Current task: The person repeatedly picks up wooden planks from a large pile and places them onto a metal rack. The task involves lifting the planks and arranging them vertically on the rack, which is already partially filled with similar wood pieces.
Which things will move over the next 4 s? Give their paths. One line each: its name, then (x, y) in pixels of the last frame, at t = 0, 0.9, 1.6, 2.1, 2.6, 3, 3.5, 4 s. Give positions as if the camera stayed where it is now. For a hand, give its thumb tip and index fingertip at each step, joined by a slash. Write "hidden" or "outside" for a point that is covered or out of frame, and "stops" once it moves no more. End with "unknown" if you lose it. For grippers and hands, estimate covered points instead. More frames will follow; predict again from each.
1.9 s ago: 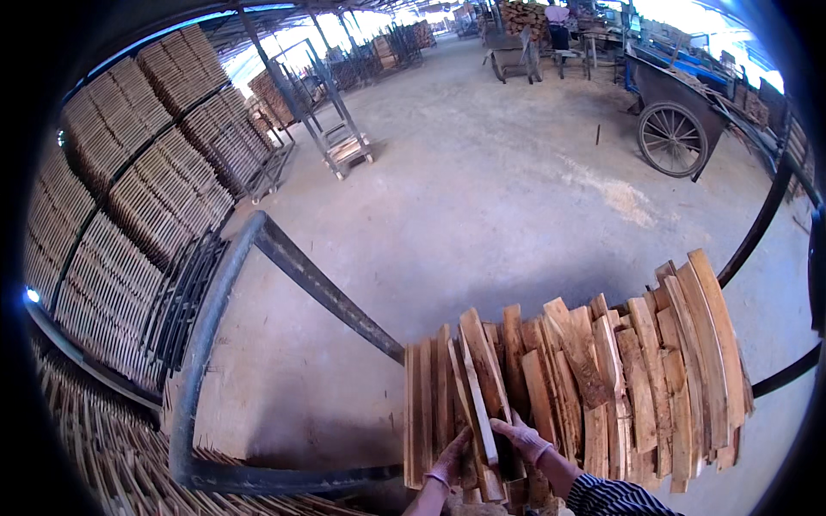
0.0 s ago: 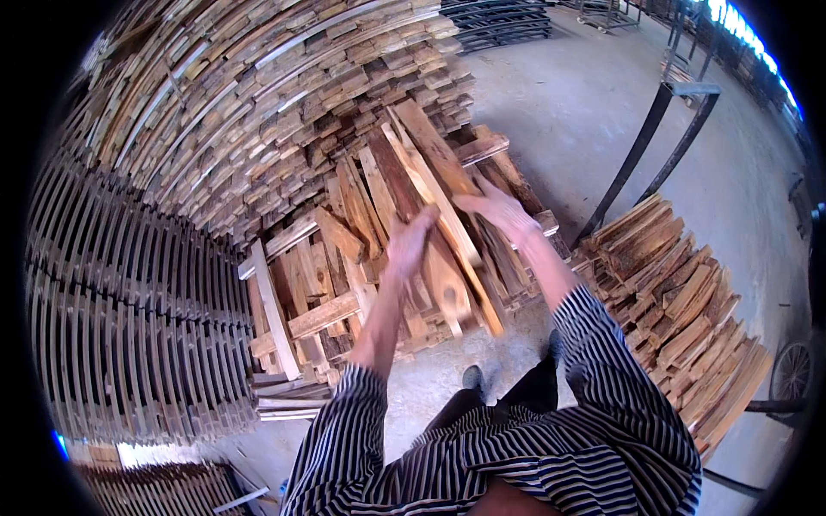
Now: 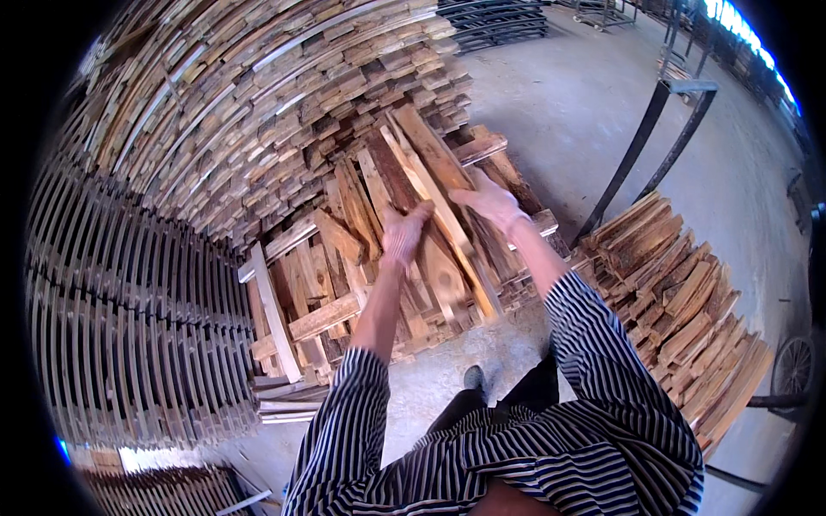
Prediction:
long tan plank: hidden hidden (730, 358) (727, 345) (735, 341) (733, 348) (709, 322) (561, 245)
long dark plank with knot: (419, 230) hidden hidden hidden hidden hidden hidden (403, 218)
left hand: (436, 203)/(397, 203) (620, 337)/(621, 314) (703, 389)/(694, 382) (721, 337)/(707, 352) (720, 341)/(712, 352) (713, 361)/(698, 368) (663, 356)/(662, 328) (540, 306)/(504, 260)
right hand: (459, 196)/(481, 174) (620, 383)/(614, 387) (699, 431)/(683, 423) (716, 402)/(701, 379) (722, 360)/(710, 367) (731, 368)/(721, 357) (690, 354)/(680, 342) (540, 325)/(558, 276)

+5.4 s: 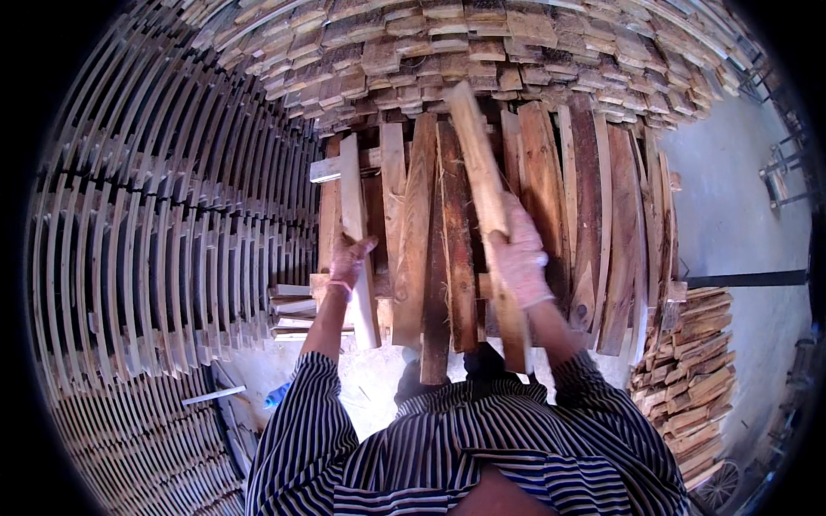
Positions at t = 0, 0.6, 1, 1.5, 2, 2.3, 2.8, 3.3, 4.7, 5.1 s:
pale whitish plank: (357, 239) (393, 215) (345, 232) (329, 216) (347, 201) (342, 206) (333, 211) stops
long tan plank: (413, 232) (413, 232) (425, 222) (430, 213) (400, 208) (375, 213) (378, 212) hidden hidden hidden
dark reddish bark plank: (457, 232) (465, 217) (439, 224) (439, 224) (439, 224) (439, 224) (418, 216) (353, 215) stops
dark brown plank: (436, 277) (436, 277) (436, 277) (436, 277) (436, 277) (436, 277) (436, 277) (427, 258) (377, 212) (377, 139)
medium orange-brown plank: hidden hidden hidden hidden (444, 253) (444, 253) (444, 253) (444, 253) (444, 253) (441, 231)
long light-coloured plank: (488, 213) (586, 225) stops
left hand: (391, 231)/(379, 223) (416, 216)/(406, 209) (374, 233)/(355, 224) (359, 223)/(340, 214) (352, 197)/(337, 192) (358, 196)/(354, 187) (356, 200)/(349, 190) (353, 198)/(352, 188) (358, 198)/(349, 187) (364, 195)/(359, 185)
right hand: (516, 231)/(529, 195) (446, 228)/(467, 198) (424, 243)/(446, 211) (424, 241)/(442, 207) (369, 242)/(388, 213) (373, 219)/(385, 197) (435, 223)/(462, 195) (420, 223)/(444, 195) (370, 220)/(386, 197) (432, 237)/(457, 200)

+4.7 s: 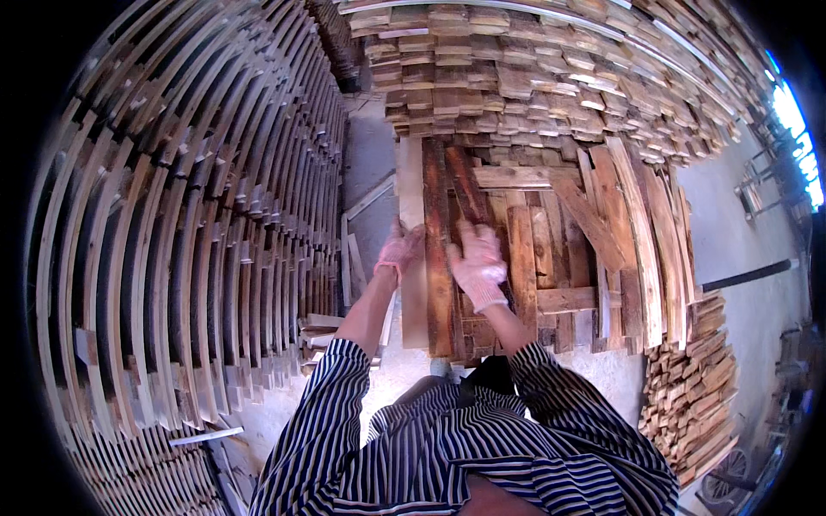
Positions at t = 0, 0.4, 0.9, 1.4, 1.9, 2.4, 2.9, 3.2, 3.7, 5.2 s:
dark brown plank: (478, 239) (472, 160) stops
medium orange-brown plank: (521, 268) (543, 256) (482, 255) stops
short orange board: (587, 222) (587, 222) (587, 222) (592, 232) (643, 186) (578, 201) (616, 177) (523, 188) (497, 192) (513, 189)
brown plank: hidden hidden hidden hidden hidden (620, 233) (624, 269) (561, 284) (508, 284) (543, 283)
dark bark-covered plank: hidden hidden hidden hidden hidden hidden hidden hidden (628, 242) (537, 236)
left hand: (419, 226)/(398, 215) (425, 223)/(407, 213) (431, 224)/(415, 214) (410, 226)/(394, 214) (410, 224)/(391, 217) (387, 234)/(375, 221) (384, 246)/(391, 230) (407, 237)/(395, 221) (400, 212)/(412, 207) (397, 218)/(403, 200)
right hand: (456, 248)/(470, 224) (522, 263)/(543, 226) (469, 236)/(492, 212) (586, 246)/(589, 222) (638, 229)/(649, 200) (567, 240)/(576, 207) (605, 215)/(613, 183) (512, 220)/(519, 189) (498, 229)/(508, 218) (514, 227)/(521, 222)

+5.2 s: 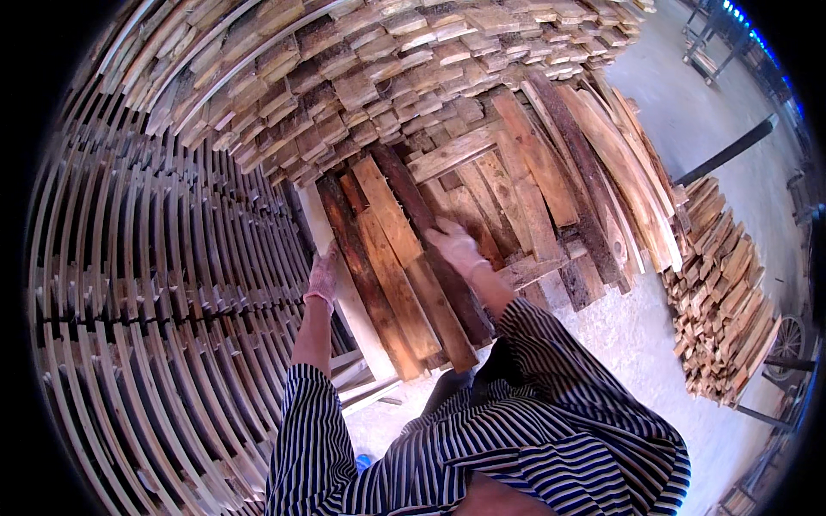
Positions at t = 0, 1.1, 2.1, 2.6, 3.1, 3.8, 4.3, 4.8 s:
dark bark-covered plank: (432, 245) (475, 295) stops
orange-tan plank: (527, 193) hidden (484, 162) (407, 223) (429, 260) (447, 254) stops
short orange plank: (536, 157) (536, 157) (508, 148) (457, 198) (435, 206) (439, 191) (446, 194) (446, 194)
long dark plank with knot: (583, 174) (583, 174) (583, 174) (583, 174) (583, 174) (584, 166) (574, 181) (483, 216)
left hand: (336, 268)/(334, 249) (336, 276)/(338, 253) (510, 185)/(491, 180) (425, 250)/(413, 240) (431, 250)/(424, 243) (475, 207)/(454, 197) (560, 181)/(544, 171) (438, 220)/(425, 211)
right hand: (428, 232)/(439, 219) (476, 228)/(491, 198) (536, 193)/(546, 177) (488, 227)/(485, 221) (452, 270)/(455, 216) (553, 177)/(574, 148) (562, 206)/(559, 168) (477, 247)/(472, 208)

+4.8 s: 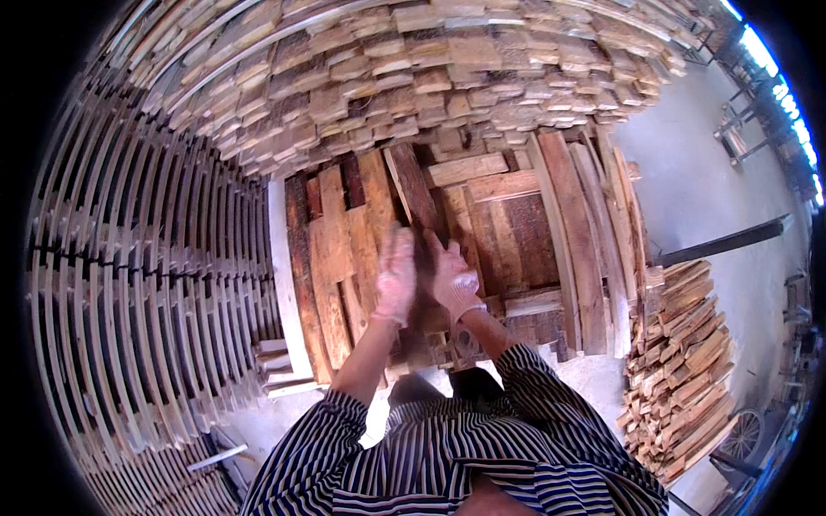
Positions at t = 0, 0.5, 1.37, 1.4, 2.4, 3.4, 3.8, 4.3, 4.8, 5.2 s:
long reddish-tan plank: (576, 239) (576, 239) (576, 239) (588, 247) (452, 248) stops
long pale tan plank: (558, 245) (558, 245) hidden hidden (544, 241) (471, 273) (480, 270) (547, 253) (402, 292) (411, 285)
short tan plank: hidden hidden hidden hidden hidden (571, 214) (579, 216) (551, 240) (415, 270) (423, 263)
long pinkish plank: hidden hidden hidden hidden hidden (598, 241) (598, 241) (593, 221) (596, 249) (483, 253)
left hand: (395, 237)/(388, 224) (288, 238)/(287, 242) (290, 226)/(288, 234) (289, 228)/(288, 236) (284, 236)/(281, 252) (274, 235)/(276, 248) (510, 220)/(491, 202) (542, 221)/(538, 223) (382, 267)/(394, 258) (397, 247)/(411, 241)
right hand: (427, 275)/(435, 234) (430, 256)/(449, 239) (570, 224)/(590, 204) (572, 227)/(592, 206) (532, 248)/(551, 222) (452, 246)/(477, 225) (577, 262)/(600, 240) (600, 245)/(609, 219) (586, 241)/(593, 225) (493, 225)/(494, 215)

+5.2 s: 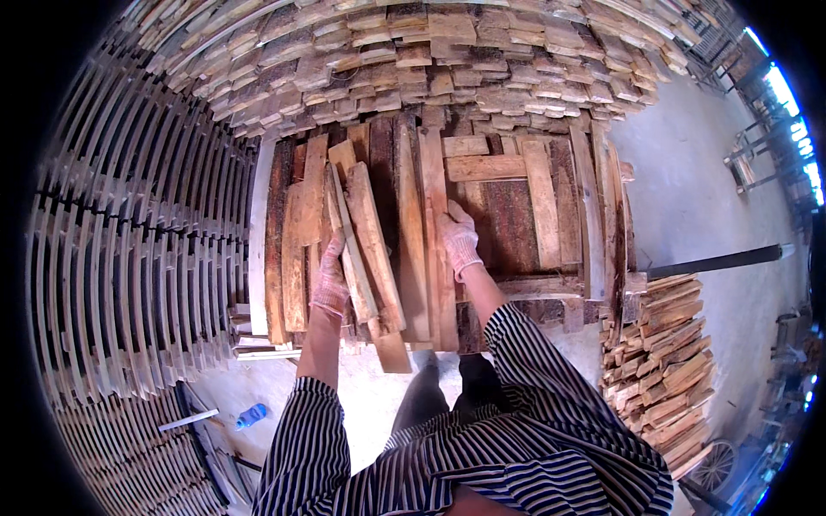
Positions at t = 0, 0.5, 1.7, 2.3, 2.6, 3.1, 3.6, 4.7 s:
long pale tan plank: (359, 264) (382, 280) (467, 259) (458, 238) (445, 238) (445, 238) (445, 238) hidden
short tan plank: (374, 245) (404, 245) (462, 195) (458, 172) (499, 167) hidden hidden hidden
narrow brown plank: (618, 239) (618, 239) (618, 239) (618, 239) (618, 239) (607, 250) (620, 231) (460, 231)
left hand: (346, 227)/(363, 222) (364, 242)/(378, 239) (451, 238)/(469, 237) (496, 357)/(497, 339) (466, 323)/(480, 326) (461, 328)/(476, 332) (474, 327)/(486, 330) (489, 344)/(502, 359)
right hand: (448, 211)/(452, 201) (397, 257)/(414, 225) (446, 224)/(476, 191) (440, 191)/(473, 169) (503, 202)/(526, 173) (599, 220)/(609, 205) (620, 225)/(626, 219) (576, 202)/(601, 190)

